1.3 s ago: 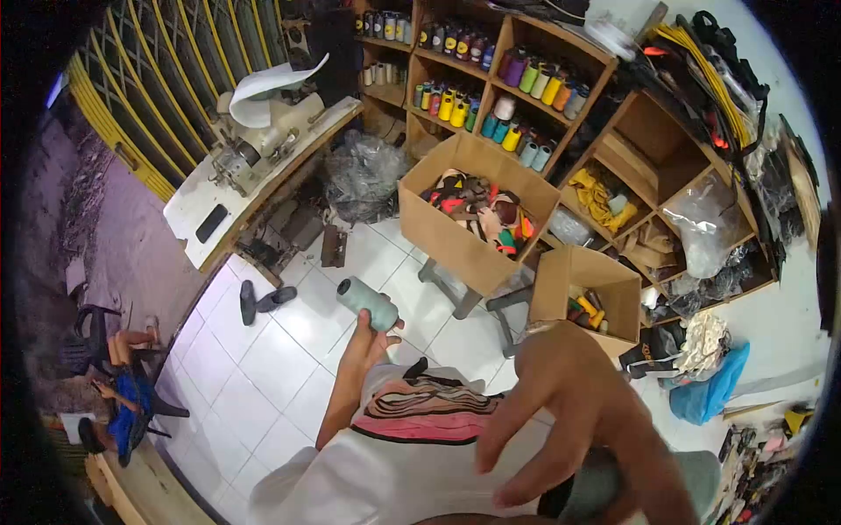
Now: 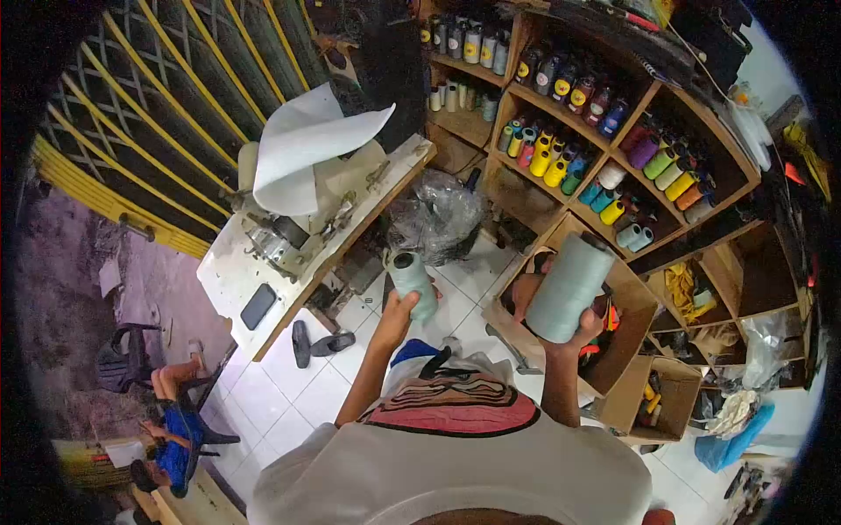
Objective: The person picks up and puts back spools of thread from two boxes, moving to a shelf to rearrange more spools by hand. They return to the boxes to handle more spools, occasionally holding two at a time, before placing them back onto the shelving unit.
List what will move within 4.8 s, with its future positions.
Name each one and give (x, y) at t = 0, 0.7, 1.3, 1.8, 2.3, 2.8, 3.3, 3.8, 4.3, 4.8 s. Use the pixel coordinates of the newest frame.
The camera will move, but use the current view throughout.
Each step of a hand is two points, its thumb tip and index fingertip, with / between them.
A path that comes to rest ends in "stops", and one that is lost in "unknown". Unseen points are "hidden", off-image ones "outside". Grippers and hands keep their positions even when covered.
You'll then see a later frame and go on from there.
large grey-green thread spool: (569, 289) (464, 130) (457, 120) (469, 108) stops
grey-green thread spool: (413, 285) (382, 203) (398, 194) (408, 185) (410, 183) (407, 194) (410, 196) (426, 135) (471, 116) (482, 117)
left hand: (413, 293)/(428, 281) (388, 217)/(392, 219) (402, 222)/(404, 222) (413, 217)/(413, 210) (414, 215)/(414, 209) (412, 226)/(412, 221) (415, 223)/(412, 219) (433, 149)/(424, 151) (419, 221)/(422, 226) (386, 295)/(387, 299)
right hand: (588, 317)/(542, 268) (461, 132)/(473, 135) (448, 128)/(461, 118) (462, 116)/(477, 111) (461, 114)/(477, 109) (454, 106)/(473, 97) (454, 103)/(466, 95) (432, 170)/(436, 152) (461, 122)/(473, 120) (480, 128)/(483, 127)

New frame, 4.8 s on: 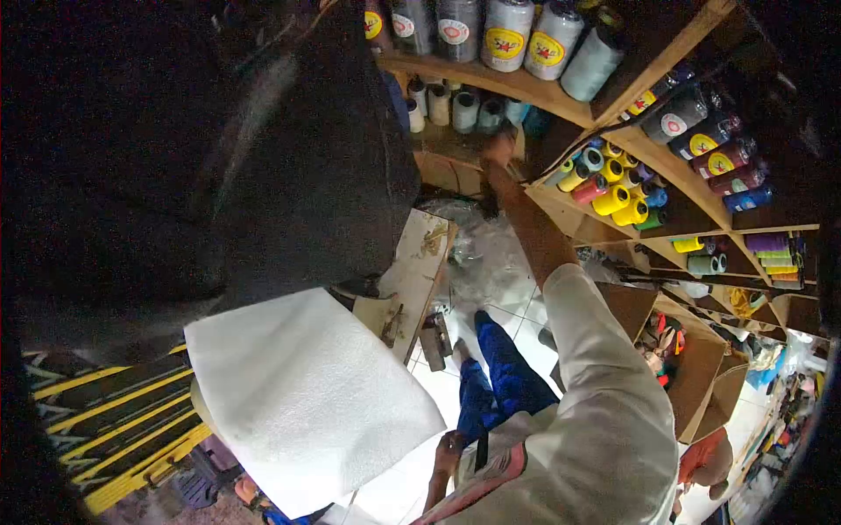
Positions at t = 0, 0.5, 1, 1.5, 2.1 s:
left hand: (458, 434)/(457, 431) (449, 423)/(452, 416) (456, 452)/(461, 439) (590, 520)/(596, 509) outside
right hand: (491, 133)/(496, 130) (512, 233)/(512, 225) (515, 429)/(520, 420) (616, 504)/(627, 496) outside

